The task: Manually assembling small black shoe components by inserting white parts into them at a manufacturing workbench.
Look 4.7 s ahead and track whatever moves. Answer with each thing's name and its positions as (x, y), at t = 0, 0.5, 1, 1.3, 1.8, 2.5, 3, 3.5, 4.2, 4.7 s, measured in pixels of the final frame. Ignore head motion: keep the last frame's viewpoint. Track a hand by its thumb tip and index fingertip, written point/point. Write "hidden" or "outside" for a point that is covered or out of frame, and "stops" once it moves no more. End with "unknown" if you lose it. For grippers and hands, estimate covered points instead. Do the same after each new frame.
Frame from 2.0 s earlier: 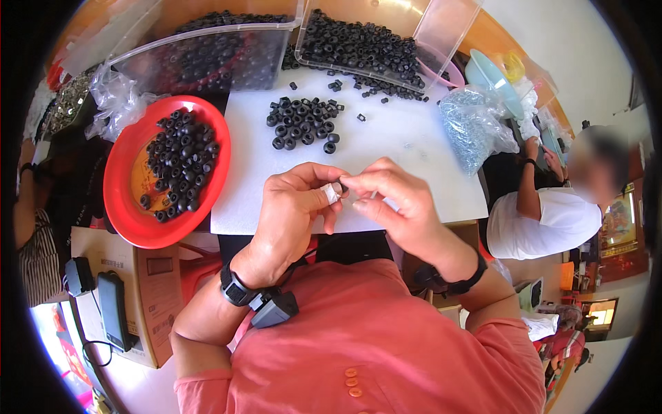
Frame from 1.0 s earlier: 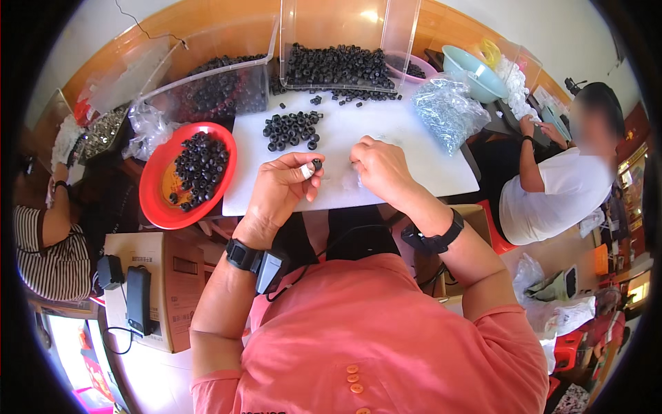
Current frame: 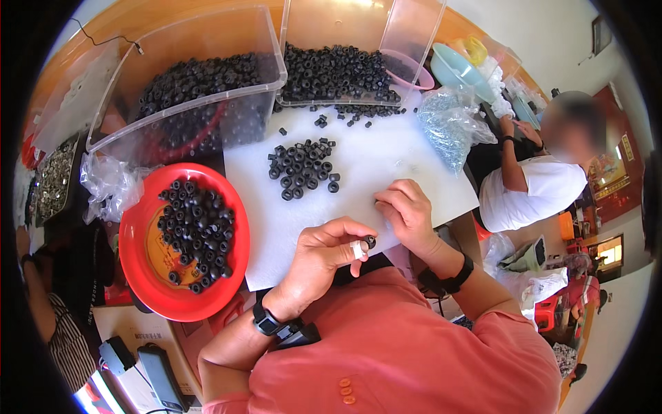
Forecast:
round black plastic shell: (369, 242) (353, 229) (336, 220) (345, 224) (354, 229) (353, 231) (351, 228) (352, 227) (353, 215) (349, 215)
small black cylindrical insert: (376, 200) (376, 200) (376, 200) (376, 200) (376, 200) (376, 200) (376, 200) (369, 198) (371, 199) (355, 207)
left hand: (364, 245)/(372, 235) (350, 232)/(353, 220) (333, 223)/(333, 212) (342, 229)/(342, 216) (352, 231)/(355, 219) (353, 233)/(356, 221) (352, 235)/(350, 221) (352, 232)/(351, 219) (349, 221)/(353, 207) (347, 218)/(348, 208)
right hand: (381, 204)/(382, 198) (375, 203)/(375, 198) (448, 295)/(436, 301) (500, 367)/(479, 400) (534, 341)/(474, 383) (584, 297)/(536, 336) (396, 189)/(400, 193) (379, 196)/(377, 195) (374, 201)/(379, 197) (359, 206)/(362, 201)

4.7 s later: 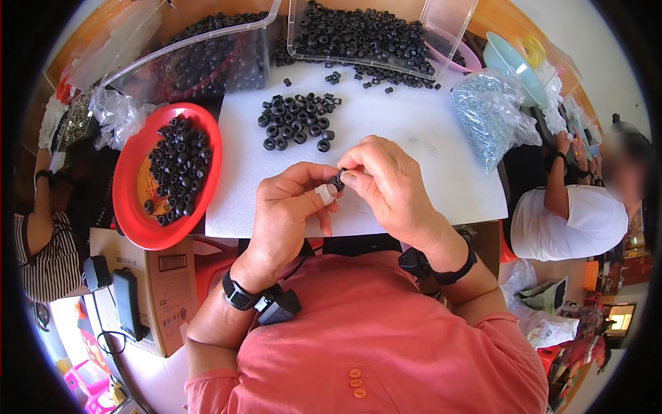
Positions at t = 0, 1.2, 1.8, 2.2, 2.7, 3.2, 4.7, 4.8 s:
left hand: (333, 185)/(338, 175) (329, 182)/(332, 176) (320, 178)/(325, 171) (333, 187)/(338, 192) (330, 189)/(338, 193) (318, 208)/(333, 191) (335, 192)/(342, 185) (339, 194)/(342, 187)
right hand: (348, 173)/(352, 168) (348, 190)/(356, 183) (334, 192)/(337, 180) (341, 183)/(350, 175) (330, 193)/(347, 187) (343, 191)/(341, 186) (354, 183)/(352, 181) (356, 182)/(354, 181)

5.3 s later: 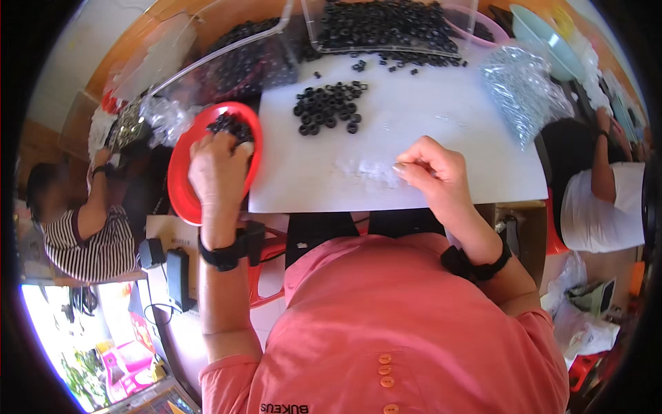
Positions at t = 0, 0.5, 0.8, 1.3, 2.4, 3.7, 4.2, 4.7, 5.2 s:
round black plastic shell: (353, 128) (350, 128) (349, 126) (325, 153) (325, 158) (348, 158) (355, 160) stops
left hand: (241, 150)/(232, 145) (346, 137)/(348, 125) (344, 135)/(347, 124) (325, 162)/(326, 148) (318, 169)/(319, 160) (346, 163)/(350, 153) (353, 165)/(363, 152) (355, 166)/(362, 154) (349, 169)/(358, 154)
right hand: (400, 166)/(409, 168) (390, 134)/(388, 129) (387, 131)/(384, 123) (385, 143)/(386, 142) (359, 130)/(358, 127) (370, 178)/(362, 152) (373, 84)/(366, 82) (375, 92)/(373, 92) (387, 116)/(385, 112)

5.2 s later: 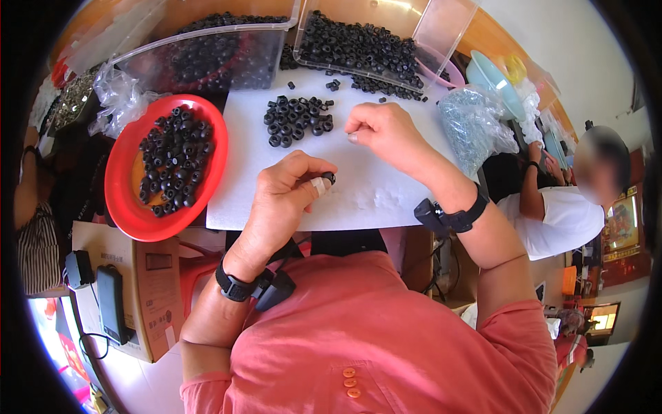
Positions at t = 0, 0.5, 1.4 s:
small black cylindrical insert: hidden (359, 144) (375, 157)
right hand: (357, 137)/(355, 133) (368, 138)/(365, 135) (391, 165)/(390, 156)

